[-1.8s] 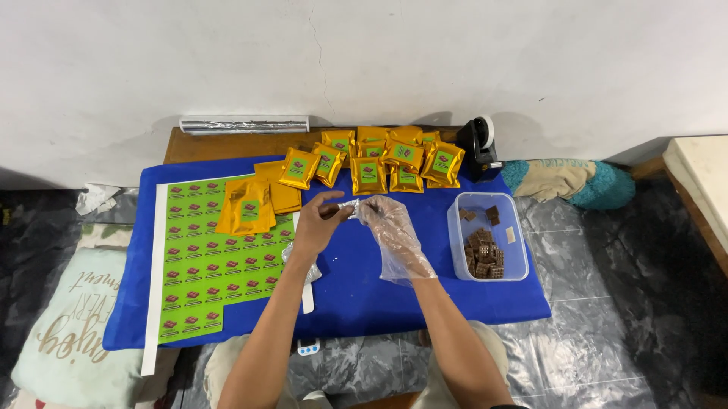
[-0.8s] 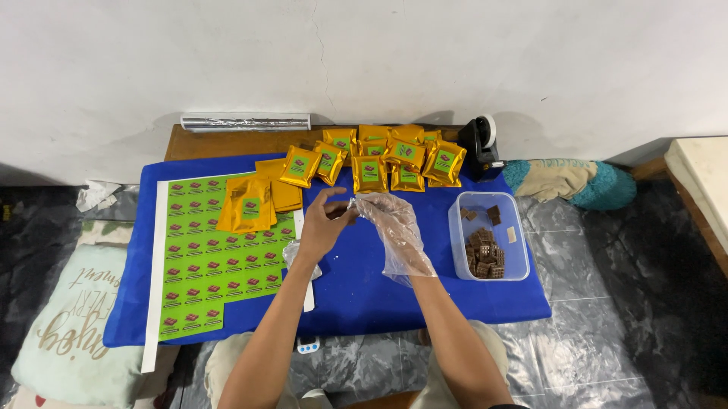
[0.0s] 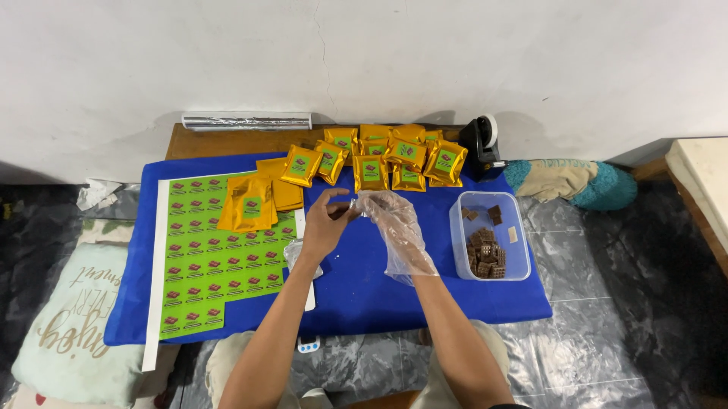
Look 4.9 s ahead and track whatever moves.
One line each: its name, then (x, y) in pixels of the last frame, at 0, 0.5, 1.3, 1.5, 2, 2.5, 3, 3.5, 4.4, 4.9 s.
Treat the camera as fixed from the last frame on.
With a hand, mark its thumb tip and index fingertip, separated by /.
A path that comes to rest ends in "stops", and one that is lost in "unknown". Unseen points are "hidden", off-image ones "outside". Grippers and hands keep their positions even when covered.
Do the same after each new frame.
left hand: (355, 208)/(349, 194) (360, 212)/(355, 194) (358, 216)/(355, 194) (359, 218)/(358, 196) (353, 208)/(347, 192) (356, 205)/(344, 190) (355, 207)/(347, 188) (353, 206)/(345, 188) (355, 206)/(345, 187) (342, 199)/(344, 189)
right hand: (354, 194)/(358, 199) (356, 196)/(359, 200) (346, 203)/(351, 203) (353, 207)/(354, 207) (351, 198)/(353, 199) (358, 181)/(352, 198) (352, 200)/(352, 198) (348, 194)/(345, 194) (366, 188)/(355, 192) (346, 200)/(343, 205)

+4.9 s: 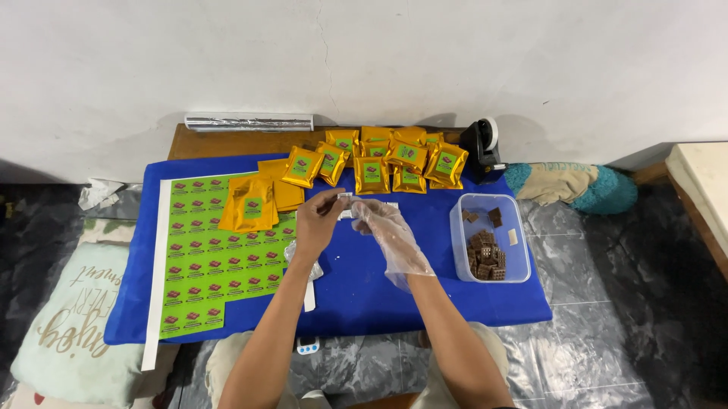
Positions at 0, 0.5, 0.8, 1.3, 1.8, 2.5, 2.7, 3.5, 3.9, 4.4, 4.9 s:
left hand: (343, 200)/(346, 190) (343, 196)/(345, 193) (351, 203)/(350, 189) (348, 203)/(351, 196) (347, 201)/(348, 196) (350, 205)/(352, 197) (349, 204)/(353, 198) (349, 200)/(352, 208) (334, 190)/(349, 203) (351, 203)/(359, 192) (349, 200)/(355, 197)
right hand: (348, 201)/(344, 206) (349, 210)/(344, 215) (350, 210)/(349, 215) (348, 213)/(346, 219) (351, 213)/(346, 217) (355, 213)/(352, 218) (355, 212)/(352, 217) (350, 213)/(345, 218) stops

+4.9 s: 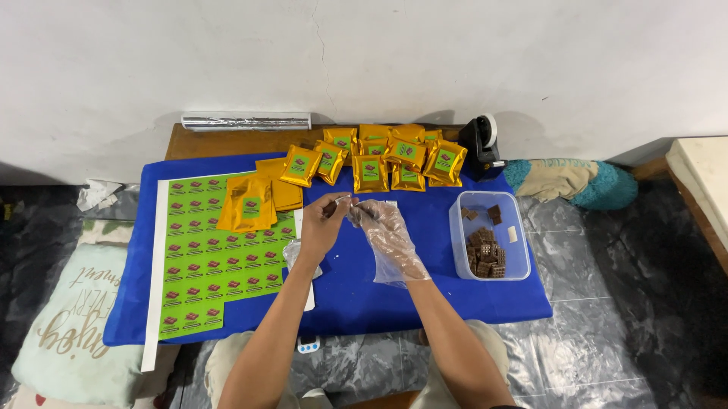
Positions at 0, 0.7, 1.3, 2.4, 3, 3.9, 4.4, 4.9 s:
left hand: (346, 199)/(353, 195) (346, 199)/(347, 181) (345, 199)/(353, 200) (346, 200)/(352, 202) (349, 201)/(353, 192) (352, 202)/(345, 180) (346, 200)/(352, 191) (344, 195)/(353, 206)

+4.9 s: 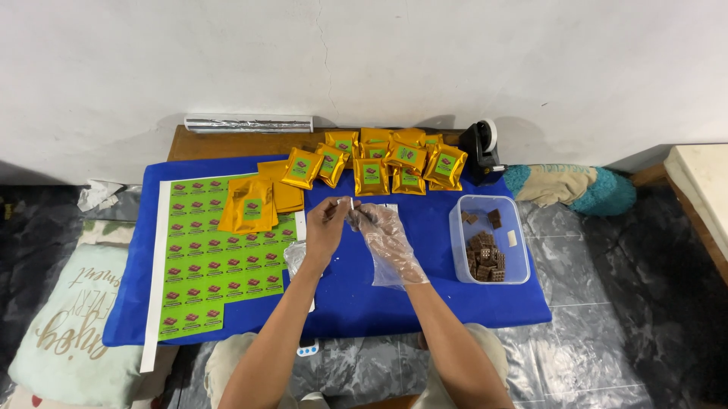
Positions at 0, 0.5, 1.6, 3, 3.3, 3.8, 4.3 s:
foil-wrapped chocolate square: (351, 206) (349, 204) (366, 195) (404, 211) stops
left hand: (346, 198)/(354, 208) (350, 205)/(344, 184) (307, 188)/(325, 183) (292, 188)/(312, 184) (293, 187)/(313, 183) (291, 186)/(312, 183) (307, 189)/(307, 185)
right hand: (347, 214)/(345, 220) (350, 211)/(347, 218) (368, 203)/(365, 208) (408, 213)/(411, 215) (411, 218)/(415, 221) (385, 234)/(387, 240) (365, 241)/(372, 243)

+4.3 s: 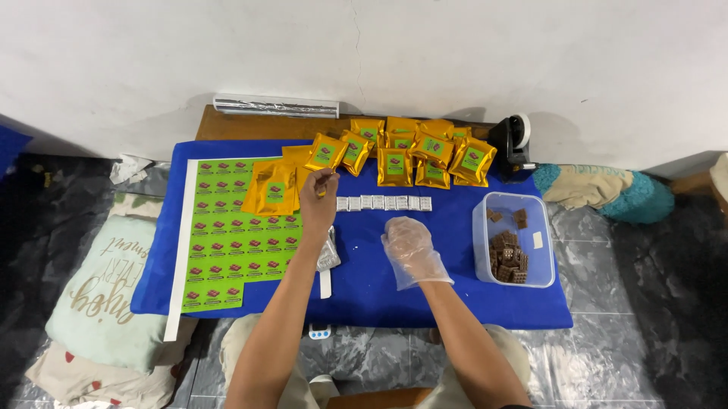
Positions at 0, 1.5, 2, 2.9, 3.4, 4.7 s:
gold pouch with green label: (275, 191) (360, 208) (350, 195) (318, 173) (316, 170) (347, 182)
foil-wrapped chocolate square: (342, 203) (342, 203) (342, 203) (342, 203) (335, 211) (383, 192)
left hand: (332, 176)/(332, 172) (352, 217)/(354, 198) (353, 191)/(340, 207) (316, 175)/(308, 173) (315, 172)/(309, 173) (338, 185)/(337, 183)
right hand: (386, 232)/(393, 234) (367, 196)/(371, 206) (376, 192)/(376, 188) (344, 202)/(351, 197) (337, 209)/(346, 209) (393, 191)/(385, 187)

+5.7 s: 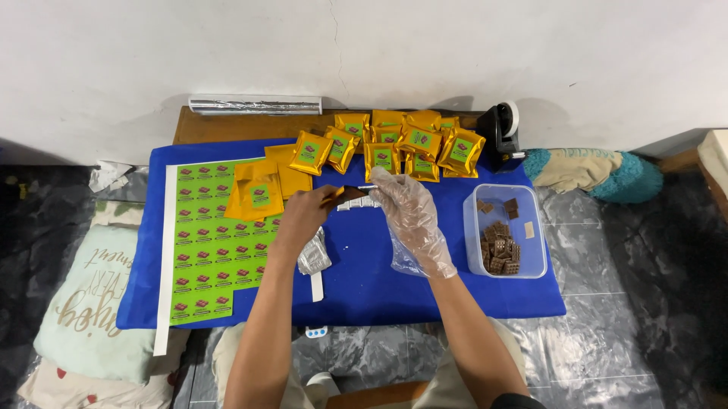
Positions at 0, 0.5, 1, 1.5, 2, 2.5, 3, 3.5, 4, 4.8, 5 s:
gold pouch with green label: (346, 194) (348, 200) (350, 199) (358, 202) (363, 199) (365, 190) (337, 202) (303, 185) (297, 186) (305, 187) (309, 191)
foil-wrapped chocolate square: (344, 206) (344, 206) (344, 206) (344, 206) (344, 206) (344, 206) (344, 206) (344, 206) (343, 204) (359, 204) (361, 199)
left hand: (338, 200)/(340, 193) (348, 204)/(345, 198) (349, 201)/(351, 195) (357, 204)/(363, 197) (362, 205)/(359, 188) (350, 193)/(355, 185) (319, 181)/(311, 192) (271, 165)/(288, 179) (266, 167)/(290, 177) (267, 171)/(295, 180) (272, 174)/(305, 181)
right hand: (373, 190)/(373, 177) (370, 193)/(375, 189) (367, 192)/(373, 187) (355, 223)/(369, 185) (360, 204)/(369, 185) (362, 191)/(368, 184) (345, 211)/(352, 202) (338, 215)/(340, 189) (346, 197)/(351, 187) (361, 205)/(357, 205) (369, 198)/(360, 197)

